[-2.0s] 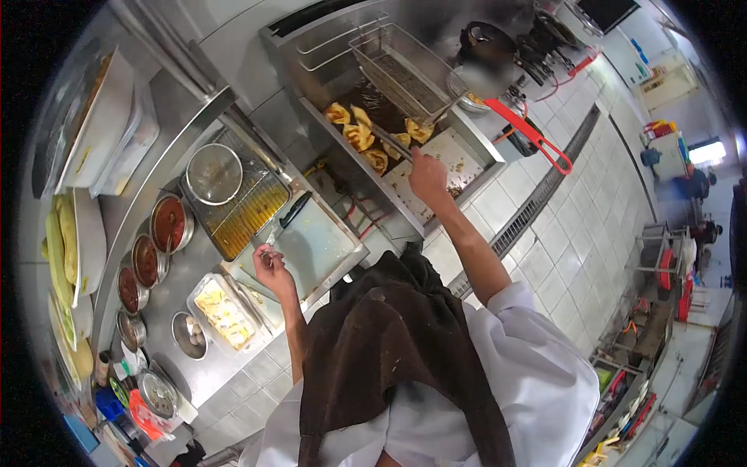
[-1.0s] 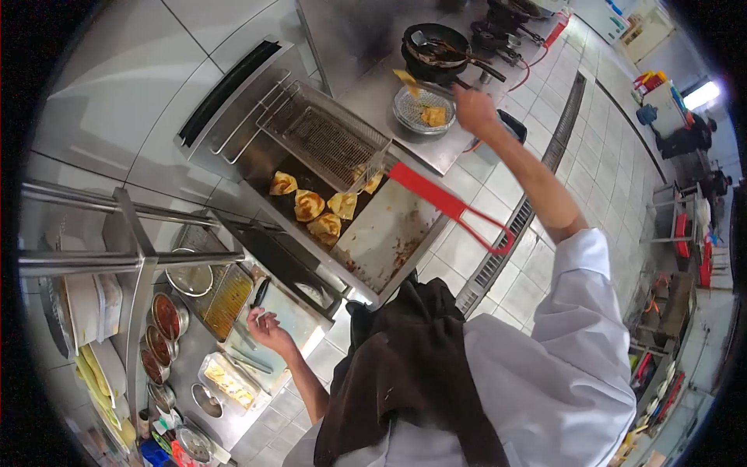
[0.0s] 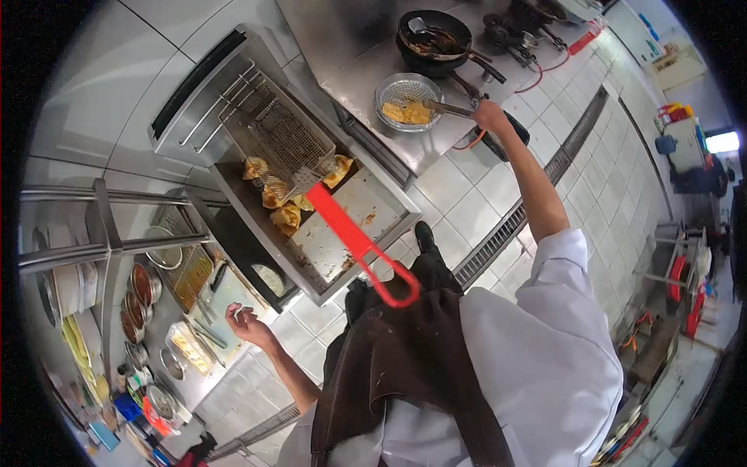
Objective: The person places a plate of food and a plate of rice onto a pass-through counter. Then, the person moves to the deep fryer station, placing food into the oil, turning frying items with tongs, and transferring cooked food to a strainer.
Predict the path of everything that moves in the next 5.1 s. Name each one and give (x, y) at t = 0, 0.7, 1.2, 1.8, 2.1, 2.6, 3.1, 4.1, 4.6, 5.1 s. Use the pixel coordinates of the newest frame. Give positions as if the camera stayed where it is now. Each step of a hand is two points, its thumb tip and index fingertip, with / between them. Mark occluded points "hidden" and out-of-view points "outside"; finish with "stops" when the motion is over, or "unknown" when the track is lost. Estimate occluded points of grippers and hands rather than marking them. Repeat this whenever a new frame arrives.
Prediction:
metal tongs: (449, 109) (460, 104) (456, 101) (445, 95) (456, 105) (463, 104) (455, 104) (471, 87) (451, 109) (434, 98)
golden fried wonton: (417, 112) (412, 111) (407, 105) (399, 98) (404, 105) (411, 107) (402, 103) (430, 82) stops
left hand: (248, 313)/(239, 307) (304, 321)/(293, 317) (307, 312)/(296, 307) (309, 319)/(298, 315) (308, 312)/(298, 308) (307, 305)/(297, 301) (309, 308)/(299, 304) (307, 300)/(297, 295) (308, 305)/(298, 300) (305, 315)/(295, 311)
right hand: (475, 114)/(480, 117) (485, 111)/(491, 110) (485, 108)/(487, 109) (479, 106)/(479, 100) (495, 118)/(492, 110) (504, 115)/(497, 105) (494, 113)/(487, 104) (500, 106)/(501, 102) (484, 122)/(483, 112) (466, 103)/(467, 102)

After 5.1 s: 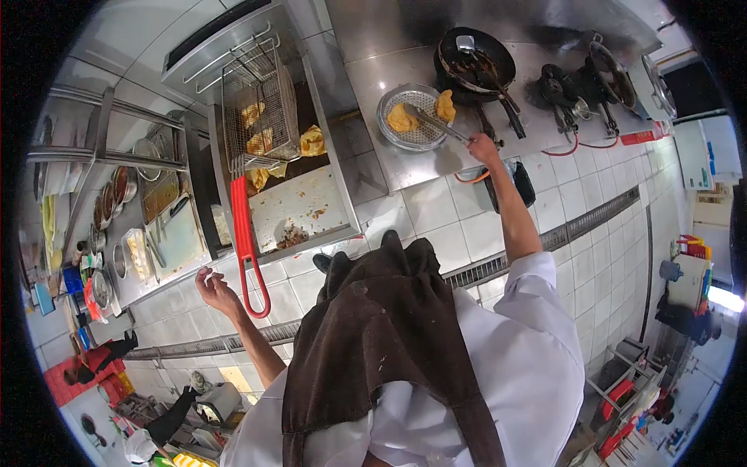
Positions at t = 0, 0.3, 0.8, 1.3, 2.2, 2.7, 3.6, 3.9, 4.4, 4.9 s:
metal tongs: (438, 124) (443, 128) (445, 130) (458, 142) (453, 164) (263, 100) (243, 178) (238, 170) (241, 138) (229, 173)
golden fried wonton: (402, 118) (399, 120) (399, 110) (428, 109) (437, 119) stops
golden fried wonton: (252, 114) (252, 114) (252, 114) (252, 114) (252, 114) (252, 114) (252, 114) (252, 114) (249, 114) (230, 137)
golden fried wonton: (259, 142) (259, 142) (259, 142) (259, 142) (259, 142) (259, 142) (257, 145) (262, 145) (288, 127) (288, 127)
left hand: (214, 277)/(207, 269) (215, 277)/(208, 270) (216, 272)/(208, 265) (217, 261)/(211, 254) (190, 262)/(185, 256) (181, 265)/(173, 258) (165, 300)/(159, 296) (165, 308)/(160, 305) (165, 320)/(160, 317) (162, 301)/(157, 297)
right hand: (468, 142)/(471, 142) (473, 143)/(476, 146) (473, 152)/(472, 152) (476, 177)/(480, 175) (455, 197)/(463, 196) (299, 139)/(298, 138) (251, 204)/(259, 195) (247, 194)/(253, 193) (248, 158)/(253, 159) (244, 207)/(251, 189)

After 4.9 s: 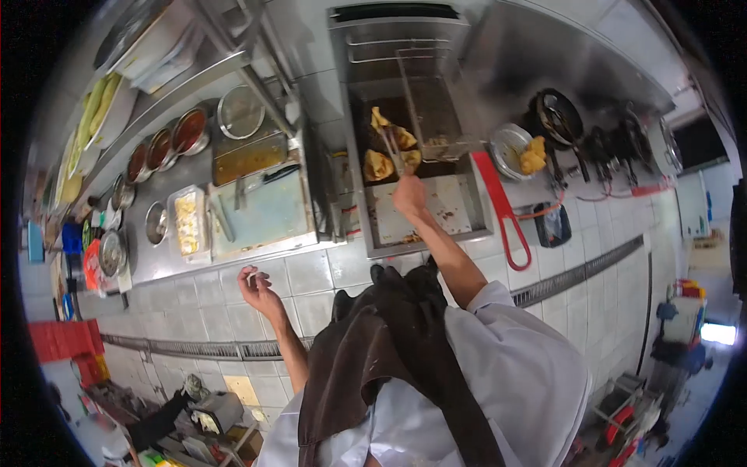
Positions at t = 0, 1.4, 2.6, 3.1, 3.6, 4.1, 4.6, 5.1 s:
metal tongs: (392, 149) (529, 113) (552, 162) (553, 163) (577, 149) (545, 87) (390, 155) (396, 140)
golden fried wonton: (378, 118) (479, 55) (523, 158) (528, 161) stops
golden fried wonton: (403, 137) (403, 137) (403, 137) (403, 137) (403, 137) (403, 137) (403, 137) (405, 121)
left hand: (260, 274)/(253, 268) (298, 242)/(293, 235) (374, 259)/(370, 248) (394, 269)/(388, 261) (377, 261)/(371, 254) (322, 227)/(318, 218) (258, 215)/(254, 209) (221, 257)/(217, 251)
right hand: (403, 187)/(411, 172) (548, 176)/(559, 162) (571, 183)/(571, 176) (575, 174)/(572, 167) (600, 156)/(597, 147) (574, 143)/(574, 138) (398, 180)/(399, 183) (390, 165)/(392, 166)

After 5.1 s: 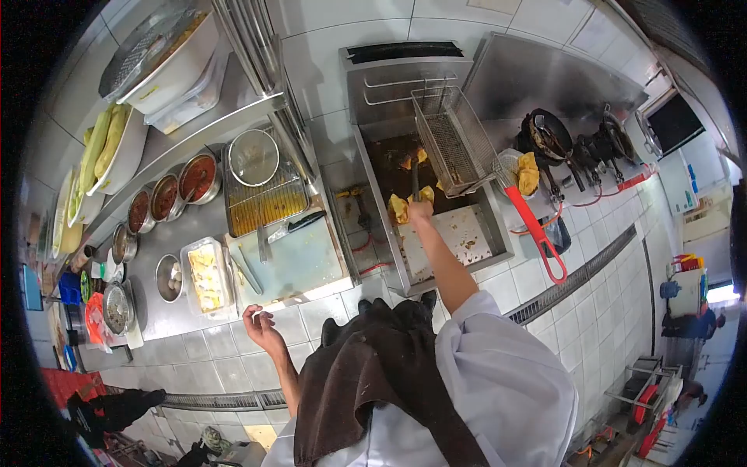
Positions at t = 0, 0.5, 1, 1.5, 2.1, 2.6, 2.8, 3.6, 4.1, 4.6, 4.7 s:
metal tongs: (416, 179) (425, 198) (426, 201) (442, 161) (552, 160) (548, 165) (546, 165) (549, 165) (540, 164) stops
golden fried wonton: (414, 158) (406, 159) (404, 165) (398, 122) (525, 143) (522, 157) (523, 155) (526, 166) (534, 161) (523, 165) (521, 167)
left hand: (264, 313)/(258, 307) (277, 278)/(272, 270) (295, 268)/(291, 259) (295, 256)/(292, 247) (322, 258)/(319, 248) (358, 275)/(354, 265) (365, 274)/(361, 263) (364, 267)/(359, 258) (367, 273)/(364, 265) (371, 269)/(368, 258) (371, 268)/(368, 257)
right hand: (412, 203)/(414, 204) (436, 236)/(441, 225) (437, 240)/(440, 236) (466, 200)/(469, 199) (570, 181)/(569, 181) (566, 176)/(567, 176) (566, 175)/(566, 175) (560, 176)/(564, 182) (556, 171)/(556, 174) (549, 181)/(552, 185) (550, 181)/(553, 185)

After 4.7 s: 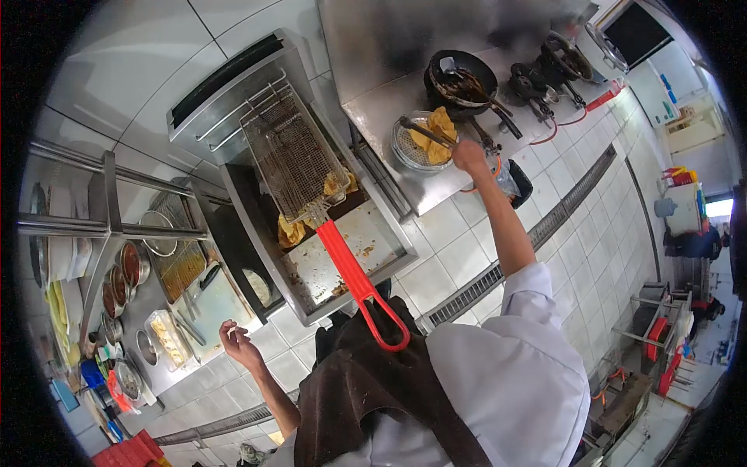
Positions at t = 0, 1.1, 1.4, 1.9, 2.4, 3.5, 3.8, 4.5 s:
metal tongs: (428, 133) (422, 167) (424, 163) (448, 156) (446, 132) (284, 242) (274, 251) (273, 239)
golden fried wonton: (314, 215) (314, 215) (314, 215) (314, 215) (314, 215) (287, 207) (276, 210) (267, 206)
left hand: (238, 331)/(232, 323) (235, 332)/(229, 325) (236, 335)/(229, 328) (236, 331)/(231, 324) (229, 316)/(224, 307) (190, 334)/(186, 328) stops
right hand: (452, 148)/(461, 151) (424, 185)/(421, 187) (426, 191)/(429, 193) (451, 185)/(458, 185) (457, 192)/(453, 190) (297, 268)/(302, 259) (291, 276)/(295, 266) (291, 271)/(295, 258)

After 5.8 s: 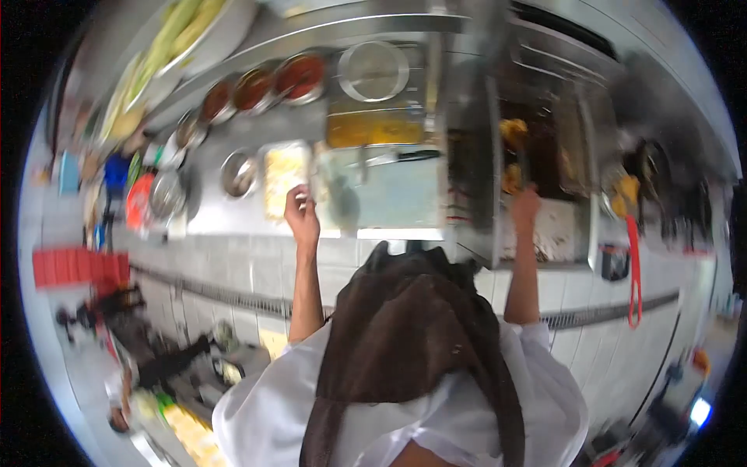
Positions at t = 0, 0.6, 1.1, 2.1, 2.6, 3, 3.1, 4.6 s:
metal tongs: (523, 161) (526, 162) (515, 147) (533, 189) (535, 144) (536, 149) (536, 145) (526, 153)
golden fried wonton: (514, 131) (509, 127) (508, 119) (537, 125) (536, 119) (537, 118) (539, 115) (510, 113)
left hand: (311, 200)/(309, 190) (295, 180)/(289, 166) (290, 181)/(287, 169) (286, 186)/(280, 170) stops
right hand: (519, 194)/(527, 187) (523, 191)/(526, 196) (517, 172)/(516, 173) (538, 218)/(547, 218) (527, 159)/(527, 161) (531, 163)/(526, 159) (530, 160)/(526, 154) (522, 178)/(524, 182)

